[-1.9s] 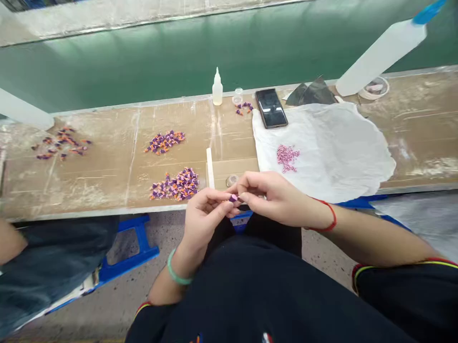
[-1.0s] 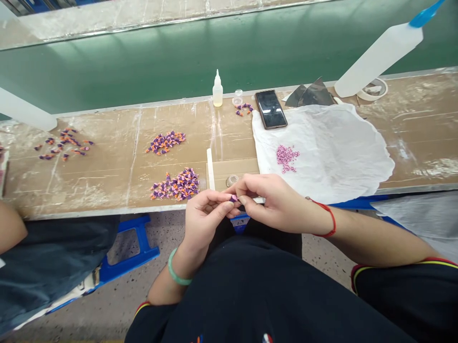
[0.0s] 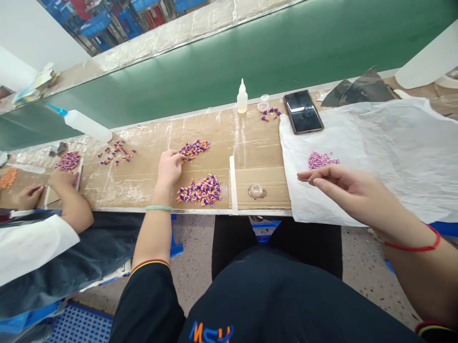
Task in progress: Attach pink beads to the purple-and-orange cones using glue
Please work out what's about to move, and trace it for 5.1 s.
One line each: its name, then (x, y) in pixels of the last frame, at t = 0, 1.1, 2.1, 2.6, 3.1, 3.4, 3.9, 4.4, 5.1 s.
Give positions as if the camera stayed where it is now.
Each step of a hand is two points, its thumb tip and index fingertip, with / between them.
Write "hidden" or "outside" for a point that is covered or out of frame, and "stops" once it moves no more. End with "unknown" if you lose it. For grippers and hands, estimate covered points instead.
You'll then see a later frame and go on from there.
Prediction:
purple-and-orange cone: hidden (267, 194) (277, 233) (269, 240) (294, 226) (298, 228) (306, 231) (315, 234) (307, 224)
pink bead: hidden hidden hidden hidden (348, 181) (335, 197) (331, 207) hidden hidden
left hand: (180, 161)/(185, 160) (272, 194)/(263, 192) (276, 237)/(265, 229) (278, 234)/(266, 230) (306, 216)/(291, 221) (332, 214)/(331, 201) (325, 222)/(332, 212) (331, 225)/(314, 225) (314, 217)/(299, 222)
right hand: (311, 181)/(308, 186) (327, 183)/(320, 186) (316, 184)/(322, 193) (327, 183)/(326, 187) (364, 186)/(356, 195) (341, 204)/(341, 214) (336, 206)/(344, 215) (329, 222)/(322, 228) (313, 217)/(316, 226)

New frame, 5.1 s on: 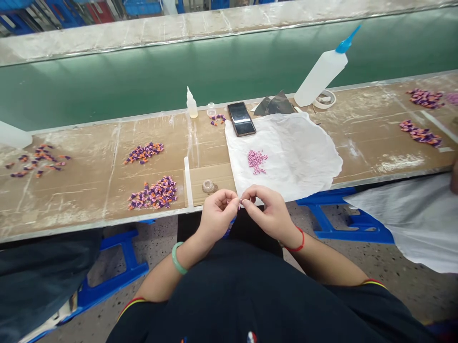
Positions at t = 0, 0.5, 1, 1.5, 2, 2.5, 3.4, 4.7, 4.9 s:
purple-and-orange cone: (239, 207) (237, 213) (235, 206) (230, 208) (201, 211) (197, 206) (196, 207) (203, 211) (200, 210)
left hand: (243, 199)/(235, 207) (244, 203)/(234, 210) (233, 204)/(229, 210) (225, 203)/(225, 208) (203, 208)/(199, 209) (200, 206)/(197, 206) (199, 213)/(196, 210) (204, 217)/(202, 216) (204, 213)/(202, 208)
right hand: (244, 201)/(246, 207) (244, 204)/(246, 212) (238, 202)/(239, 208) (232, 205)/(235, 209) (217, 184)/(220, 186) (214, 183)/(218, 185) (202, 209)/(208, 209) (211, 211)/(214, 219) (216, 203)/(213, 208)

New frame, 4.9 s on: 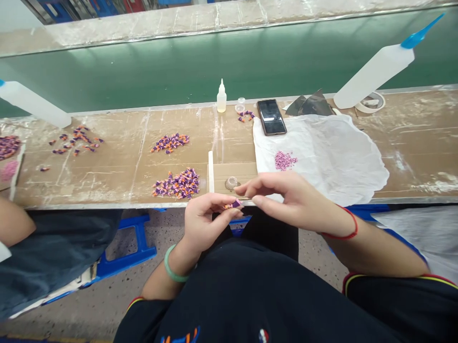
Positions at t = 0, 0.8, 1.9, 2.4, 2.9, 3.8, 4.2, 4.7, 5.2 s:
purple-and-orange cone: hidden hidden (227, 191) (242, 203) (241, 206) (275, 210) (270, 206) (265, 205) (266, 208)
pink bead: hidden hidden hidden hidden hidden (286, 185) (273, 194) (270, 197) hidden
left hand: (239, 209)/(235, 203) (166, 157)/(168, 157) (230, 191)/(222, 192) (244, 197)/(236, 205) (243, 196)/(236, 208) (283, 201)/(283, 191) (279, 196)/(268, 202) (271, 197)/(260, 205) (272, 202)/(262, 208)
right hand: (252, 200)/(250, 205) (289, 175)/(285, 182) (312, 176)/(304, 180) (292, 179)/(290, 181) (284, 175)/(283, 179) (289, 187)/(287, 189) (276, 195)/(274, 200) (272, 197)/(271, 200) (270, 204)/(273, 210)

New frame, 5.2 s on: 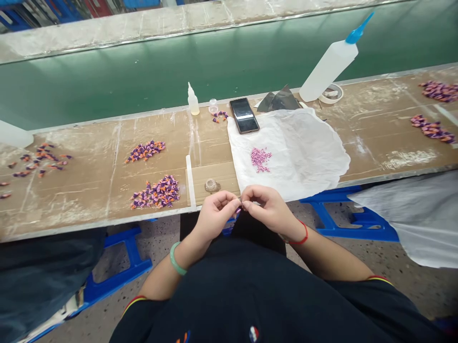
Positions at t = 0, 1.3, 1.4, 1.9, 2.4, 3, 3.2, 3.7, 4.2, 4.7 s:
purple-and-orange cone: (239, 209) (211, 207) (202, 203) (195, 201) (196, 197) (205, 208) (210, 212) (206, 214) (207, 209) (209, 210)
left hand: (244, 202)/(236, 209) (214, 197)/(210, 200) (207, 199)/(203, 200) (200, 204)/(200, 203) (199, 198)/(195, 198) (208, 212)/(202, 211) (211, 217)/(207, 214) (202, 207)/(206, 212) (209, 214)/(204, 211) (210, 217)/(206, 213)
right hand: (244, 203)/(247, 209) (230, 193)/(233, 195) (226, 188)/(229, 189) (215, 184)/(220, 183) (219, 187)/(222, 189) (216, 209)/(221, 216) (217, 213)/(226, 217) stops

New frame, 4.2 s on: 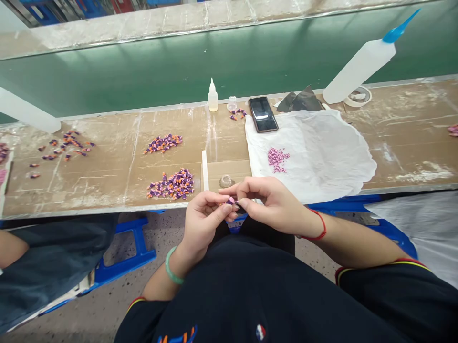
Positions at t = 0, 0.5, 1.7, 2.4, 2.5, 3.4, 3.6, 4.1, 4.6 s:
purple-and-orange cone: hidden hidden hidden hidden hidden (230, 189) (233, 194) (262, 196) hidden
pink bead: hidden hidden hidden hidden hidden hidden hidden (286, 175) (272, 190)
left hand: (234, 206)/(226, 203) (235, 208)/(229, 205) (229, 200)/(222, 199) (165, 154)/(164, 151) (165, 151)/(165, 151) (233, 188)/(227, 189) (237, 190)/(231, 194) (267, 190)/(263, 197) (270, 191)/(267, 200)
right hand: (239, 206)/(249, 211) (242, 207)/(250, 212) (261, 187)/(257, 186) (286, 167)/(283, 173) (288, 168)/(284, 173) (289, 173)/(288, 174) (288, 172)/(288, 175) (287, 175)/(287, 180) (276, 188)/(275, 196)

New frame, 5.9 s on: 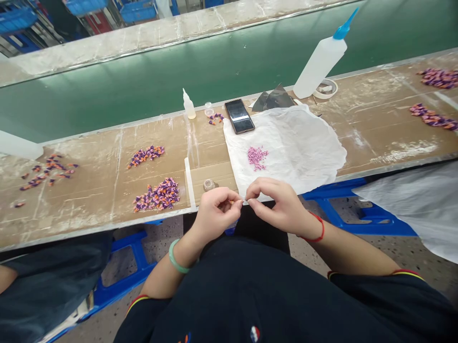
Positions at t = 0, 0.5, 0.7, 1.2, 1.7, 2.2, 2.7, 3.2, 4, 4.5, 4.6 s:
purple-and-orange cone: hidden (229, 208) (211, 208) (199, 208) (194, 200) (197, 199) (205, 203) (204, 203) (202, 188) (193, 181) (184, 178)
left hand: (242, 202)/(239, 210) (233, 202)/(229, 210) (215, 203)/(212, 206) (201, 205)/(198, 206) (197, 202)/(196, 201) (201, 205)/(196, 201) (208, 208)/(204, 204) (208, 207)/(204, 204) (200, 186)/(203, 191) (193, 179)/(193, 184) (186, 180)/(186, 180)
right hand: (250, 199)/(250, 205) (243, 201)/(246, 206) (229, 190)/(231, 194) (213, 182)/(217, 186) (208, 183)/(213, 185) (201, 202)/(211, 201) (212, 205)/(215, 206) (214, 202)/(214, 208) (220, 182)/(215, 187) (233, 172)/(234, 178) (239, 169)/(240, 176)

